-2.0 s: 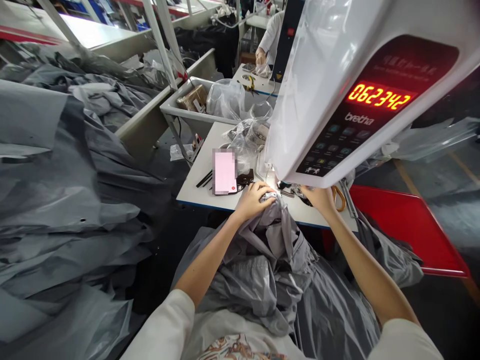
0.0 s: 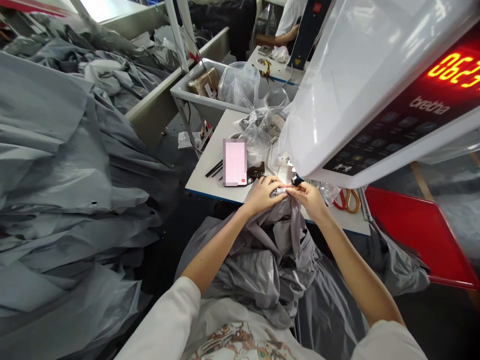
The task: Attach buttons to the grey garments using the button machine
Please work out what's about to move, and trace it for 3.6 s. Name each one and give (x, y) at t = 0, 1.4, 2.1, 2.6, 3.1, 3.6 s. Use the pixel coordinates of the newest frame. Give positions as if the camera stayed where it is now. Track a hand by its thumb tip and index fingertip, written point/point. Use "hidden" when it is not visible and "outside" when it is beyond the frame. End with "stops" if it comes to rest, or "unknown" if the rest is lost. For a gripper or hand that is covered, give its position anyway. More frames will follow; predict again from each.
grey garment: (269, 252) (266, 251) (266, 252) (267, 255) (270, 248) (283, 291)
left hand: (285, 195)/(287, 188) (286, 195)/(287, 188) (284, 196)/(286, 188) (284, 196)/(286, 188) (286, 194)/(284, 185) (261, 257)/(254, 270)
right hand: (288, 189)/(288, 189) (296, 193)/(295, 198) (297, 193)/(295, 196) (297, 194)/(294, 196) (307, 191)/(304, 192) (322, 266)/(325, 280)

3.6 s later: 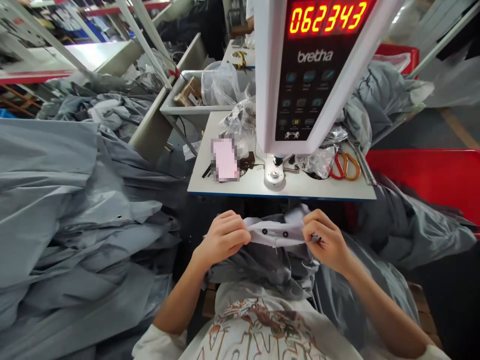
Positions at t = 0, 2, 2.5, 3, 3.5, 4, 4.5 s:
grey garment: (270, 258) (257, 274) (242, 273) (245, 276) (268, 267) (251, 266) (185, 264)
right hand: (308, 232)/(309, 243) (211, 279)/(216, 241) (274, 246)/(268, 240) (280, 275)/(269, 267) (235, 324)/(221, 328) (282, 269)/(280, 243) (247, 246)/(244, 228)

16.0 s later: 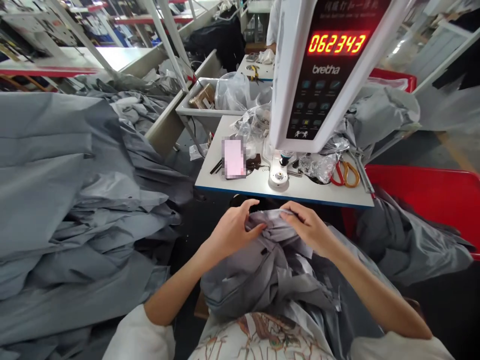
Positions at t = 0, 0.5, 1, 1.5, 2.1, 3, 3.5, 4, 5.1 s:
grey garment: (264, 265) (263, 235) (270, 228) (267, 231) (267, 229) (276, 232) (283, 221) (278, 235) (269, 232)
left hand: (260, 224)/(258, 210) (262, 180)/(265, 184) (263, 167)/(264, 173) (265, 172)/(263, 174) (271, 176)/(279, 172) (279, 177)/(279, 173) stops
right hand: (283, 214)/(280, 220) (293, 180)/(289, 180) (285, 167)/(286, 178) (285, 169)/(288, 178) (286, 170)/(287, 174) (324, 171)/(319, 172) (330, 169)/(327, 173) (328, 170)/(325, 169) (281, 169)/(281, 172)

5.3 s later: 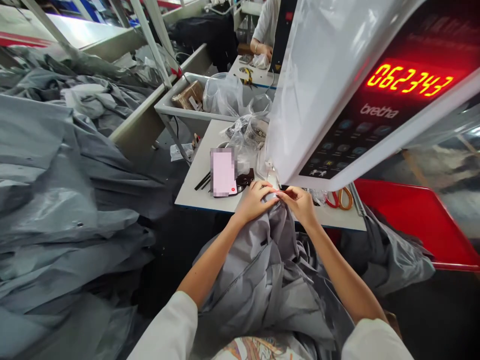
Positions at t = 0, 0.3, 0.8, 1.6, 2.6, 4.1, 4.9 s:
right hand: (279, 193)/(279, 195) (278, 193)/(279, 196) (281, 201)/(273, 195) (279, 195)/(278, 196) (301, 188)/(296, 188) (284, 196)/(281, 196) (278, 193)/(277, 196)

